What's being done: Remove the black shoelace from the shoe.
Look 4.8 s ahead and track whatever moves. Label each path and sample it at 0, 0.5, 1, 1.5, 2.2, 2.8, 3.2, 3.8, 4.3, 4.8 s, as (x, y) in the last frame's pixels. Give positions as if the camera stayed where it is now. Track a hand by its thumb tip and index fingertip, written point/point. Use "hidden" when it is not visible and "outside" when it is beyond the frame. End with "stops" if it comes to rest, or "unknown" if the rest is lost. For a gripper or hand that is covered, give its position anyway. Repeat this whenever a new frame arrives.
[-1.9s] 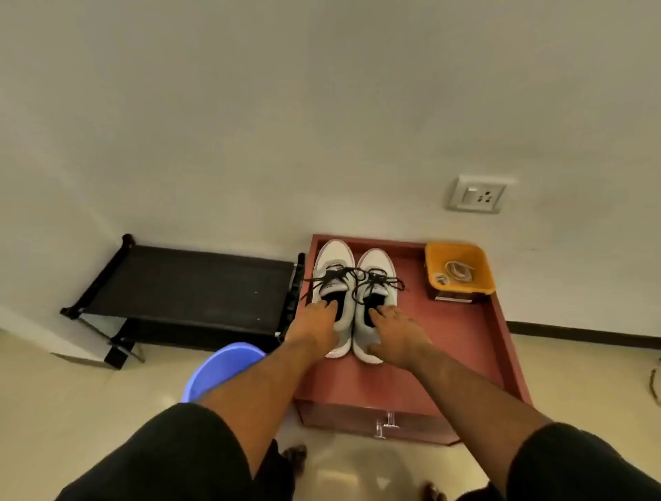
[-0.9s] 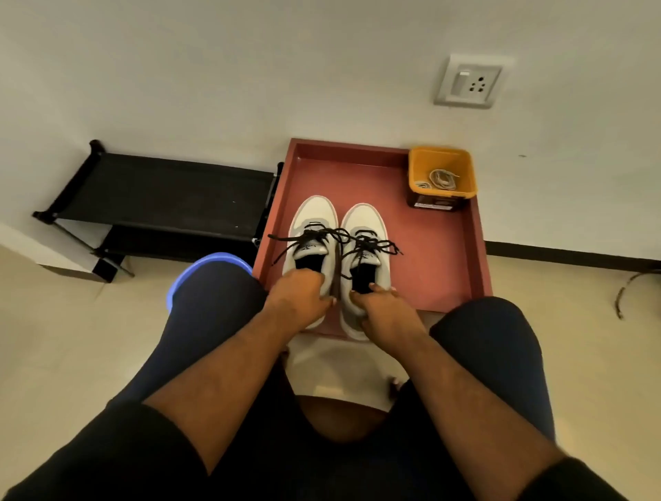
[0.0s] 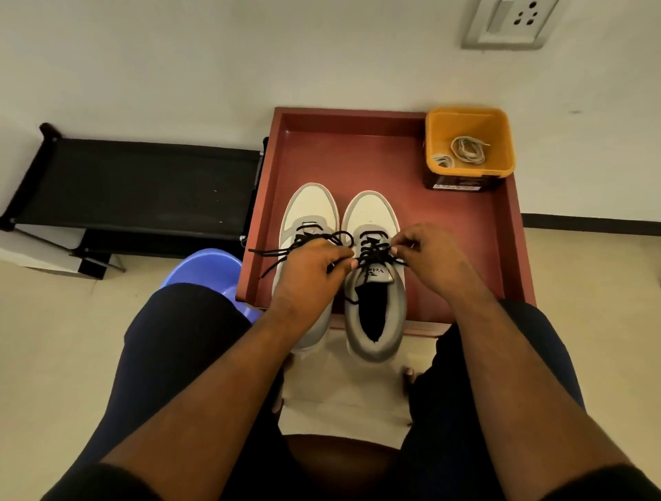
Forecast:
white and grey sneaker: (373, 274) (373, 274) (373, 274) (373, 274) (373, 274) (373, 274) (385, 281) (375, 282) (367, 287) (361, 293)
white and grey sneaker: (306, 257) (306, 257) (306, 257) (306, 257) (306, 257) (306, 257) (300, 263) (285, 241) (286, 253) (286, 253)
black shoelace: (373, 251) (376, 249) (373, 258) (375, 260) (375, 298) (400, 308) (377, 309) (377, 309) (377, 309) (372, 318)
left hand: (352, 259)/(352, 247) (281, 212)/(283, 215) (172, 204)/(157, 188) (366, 262)/(370, 238) (346, 275)/(327, 288) (372, 302)/(364, 272) (342, 310)/(325, 295) (366, 302)/(318, 240) (354, 296)/(348, 295) (339, 301)/(346, 295)
right hand: (396, 246)/(390, 245) (449, 213)/(445, 208) (536, 227)/(558, 215) (381, 264)/(380, 250) (412, 270)/(419, 248) (486, 260)/(529, 224) (403, 304)/(400, 265) (393, 304)/(383, 272) (380, 313)/(372, 293) (373, 309)/(372, 291)

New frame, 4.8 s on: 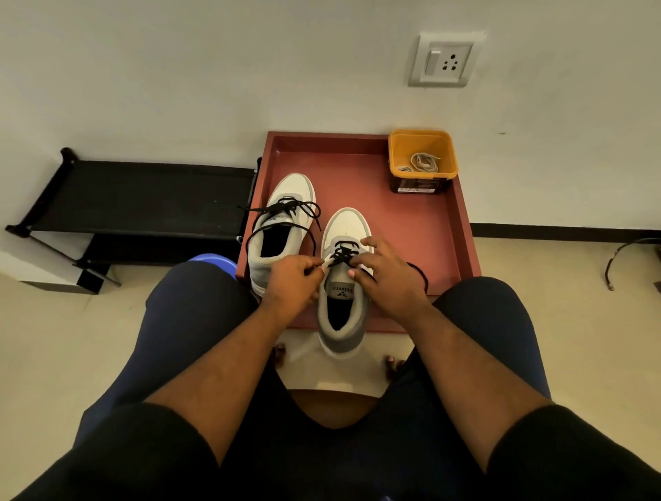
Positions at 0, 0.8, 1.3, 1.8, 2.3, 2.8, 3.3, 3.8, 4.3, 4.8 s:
black shoelace: (345, 253) (344, 254) (340, 253) (342, 248) (352, 251) (346, 253) (344, 253) (341, 252) (332, 251) (332, 250)
left hand: (322, 265)/(328, 262) (327, 261)/(329, 257) (327, 262)/(331, 257) (330, 262)/(333, 257) (332, 263)/(332, 259) (347, 269)/(350, 258) (344, 262)/(345, 243) (341, 261)/(338, 249) (288, 223)/(276, 204) (276, 223)/(279, 223)
right hand: (350, 269)/(348, 258) (364, 247)/(364, 243) (343, 267)/(344, 263) (345, 268)/(343, 252) (384, 235)/(385, 230) (357, 273)/(358, 265) (358, 270)/(352, 262) (360, 269)/(354, 262) stops

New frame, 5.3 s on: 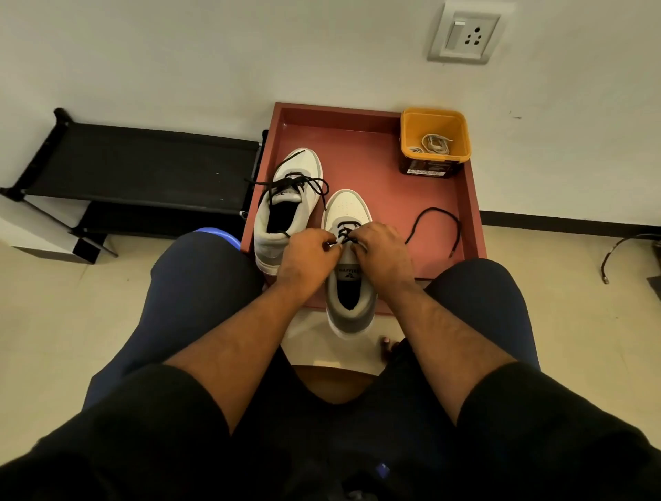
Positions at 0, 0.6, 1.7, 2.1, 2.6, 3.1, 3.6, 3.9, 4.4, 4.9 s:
black shoelace: (348, 232) (345, 229) (350, 231) (368, 231) (350, 230) (376, 238) (348, 230) stops
left hand: (338, 243)/(334, 236) (327, 239)/(331, 234) (337, 239)/(338, 235) (335, 238)/(336, 231) (336, 238)/(336, 229) (346, 244)/(348, 219) (330, 227)/(331, 228) (344, 243)/(345, 238) (348, 247)/(347, 241) (346, 242)/(344, 231)
right hand: (354, 243)/(350, 237) (345, 244)/(346, 224) (355, 242)/(355, 227) (412, 209)/(413, 209) (357, 237)/(355, 232) (391, 220)/(406, 198) (361, 252)/(357, 238) stops

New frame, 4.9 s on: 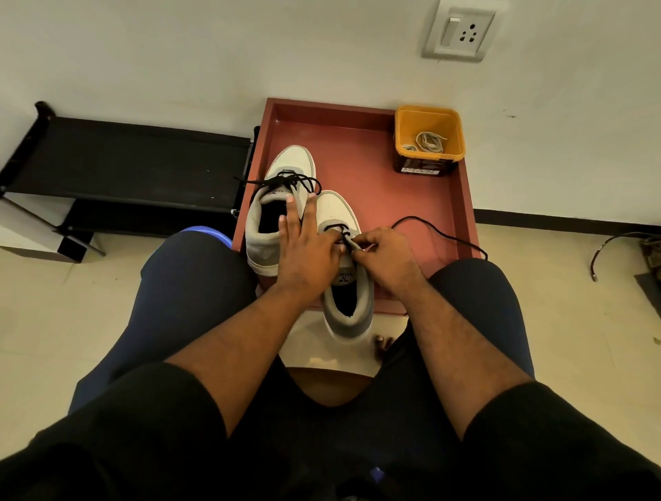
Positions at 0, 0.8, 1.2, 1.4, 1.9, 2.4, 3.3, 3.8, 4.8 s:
black shoelace: (339, 231) (342, 230) (323, 226) (333, 231) (335, 229) (341, 230) (342, 228) (340, 228) (376, 229)
left hand: (340, 242)/(338, 230) (348, 242)/(343, 242) (247, 182)/(253, 184) (316, 203)/(296, 180) (321, 215)/(300, 186) (322, 243)/(318, 221) (330, 243)/(330, 230) stops
right hand: (353, 247)/(348, 238) (356, 248)/(350, 243) (357, 246)/(356, 247) (357, 249)/(354, 246) (356, 249)/(350, 244) (376, 253)/(367, 246) (355, 230)/(355, 227) (347, 238)/(348, 237) (436, 205)/(438, 201)

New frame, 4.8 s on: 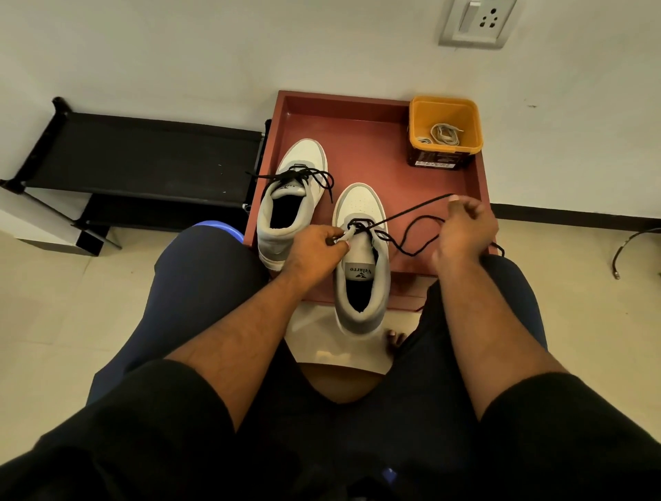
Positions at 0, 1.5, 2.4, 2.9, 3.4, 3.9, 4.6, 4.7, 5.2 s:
black shoelace: (388, 225) (355, 227) (356, 224) (337, 223) (358, 226) (351, 225) (359, 225) stops
left hand: (346, 241)/(344, 227) (330, 219)/(333, 220) (351, 225)/(350, 211) (260, 183)/(260, 172) (353, 229)/(352, 227) (322, 197)/(304, 165) (344, 242)/(343, 221) stops
right hand: (451, 200)/(453, 196) (370, 242)/(369, 224) (369, 239)/(367, 219) (368, 239)/(370, 224) (368, 241)/(364, 227) (375, 239)/(374, 231) (374, 243)/(359, 223) (366, 241)/(358, 224) (365, 236)/(359, 218)

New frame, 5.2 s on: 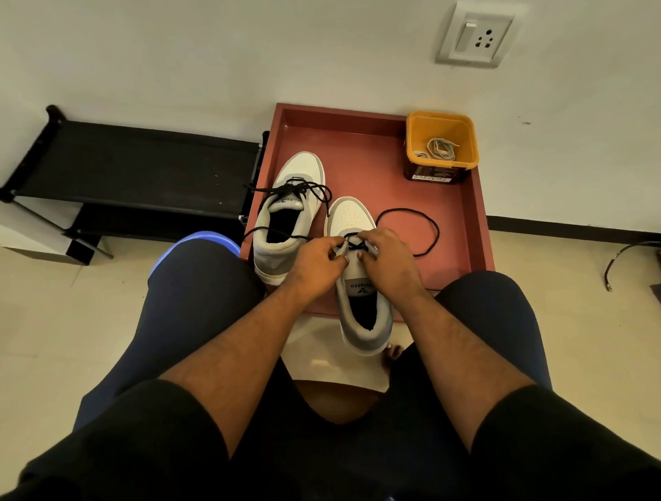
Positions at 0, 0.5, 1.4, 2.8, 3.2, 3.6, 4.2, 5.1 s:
black shoelace: (356, 241) (363, 239) (369, 227) (386, 217) (381, 223) (376, 222) (386, 219) (392, 213)
left hand: (344, 255)/(346, 237) (342, 257)/(354, 223) (351, 253)/(367, 235) (348, 254)/(369, 235) (348, 255)/(368, 236) (347, 255)/(369, 236) (346, 254)/(367, 235) (354, 240)/(347, 219)
right hand: (363, 251)/(357, 232) (372, 237)/(367, 239) (373, 230)/(372, 231) (408, 206)/(409, 212) (395, 219)/(396, 222) (393, 220)/(388, 217) (416, 214)/(416, 208) (421, 210)/(446, 187)

